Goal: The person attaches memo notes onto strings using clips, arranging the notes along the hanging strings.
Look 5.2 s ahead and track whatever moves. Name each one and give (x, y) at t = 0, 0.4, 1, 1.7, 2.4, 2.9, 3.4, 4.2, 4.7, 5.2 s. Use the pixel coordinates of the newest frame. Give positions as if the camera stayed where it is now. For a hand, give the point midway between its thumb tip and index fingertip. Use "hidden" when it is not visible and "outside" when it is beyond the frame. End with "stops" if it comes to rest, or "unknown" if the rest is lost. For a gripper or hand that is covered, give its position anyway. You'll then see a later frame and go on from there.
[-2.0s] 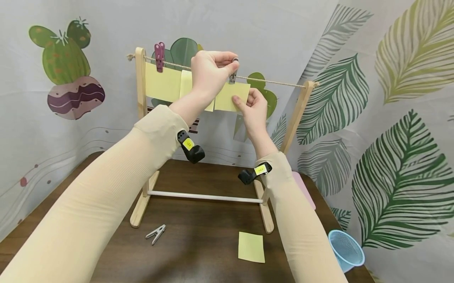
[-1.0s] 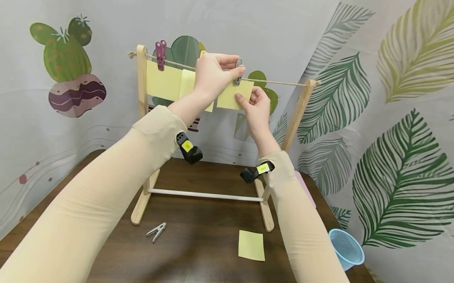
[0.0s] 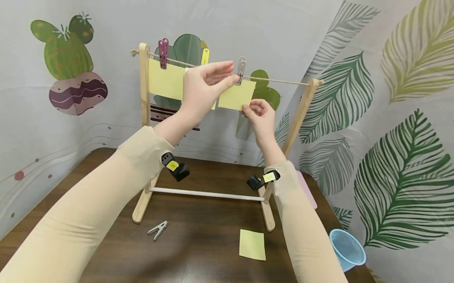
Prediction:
light gray clothespin: (159, 230) (159, 230) (159, 230) (159, 230) (158, 230) (161, 227) (167, 221) stops
yellow memo note: (252, 244) (252, 244) (252, 244) (252, 244) (251, 245) (248, 241) (243, 236) (242, 236) (241, 232) (241, 232)
left hand: (236, 69) (221, 109) (195, 163) (180, 205) (167, 226) (169, 224) (174, 219) (163, 226) stops
right hand: (246, 104) (250, 120) (245, 172) (246, 209) (244, 231) (242, 229) (238, 224) (241, 229) stops

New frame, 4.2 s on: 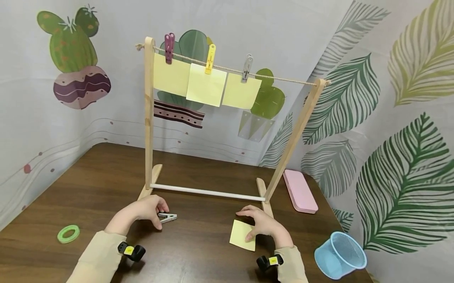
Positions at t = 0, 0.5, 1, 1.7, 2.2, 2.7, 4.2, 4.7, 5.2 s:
light gray clothespin: (167, 218) (168, 218) (169, 217) (173, 212) (179, 203) (182, 194) (189, 187) (215, 169) (245, 142)
yellow memo note: (243, 235) (242, 232) (242, 231) (241, 230) (240, 229) (240, 228) (240, 216) (247, 191) (259, 162)
left hand: (163, 223) (162, 224) (164, 222) (173, 215) (178, 202) (179, 193) (193, 186) (219, 170) (250, 142)
right hand: (242, 228) (242, 227) (242, 227) (243, 230) (243, 229) (242, 226) (242, 213) (251, 188) (263, 161)

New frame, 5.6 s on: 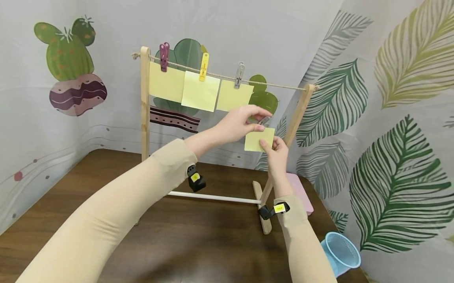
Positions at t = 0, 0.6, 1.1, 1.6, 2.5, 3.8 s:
light gray clothespin: (263, 122) (285, 79) (280, 68) (275, 71) (272, 79) (272, 81)
yellow memo note: (259, 139) (263, 113) (265, 106) stops
left hand: (269, 122) (294, 76) (289, 57) (284, 59) (281, 65) (277, 70)
right hand: (263, 138) (269, 112) (271, 105) (271, 103) stops

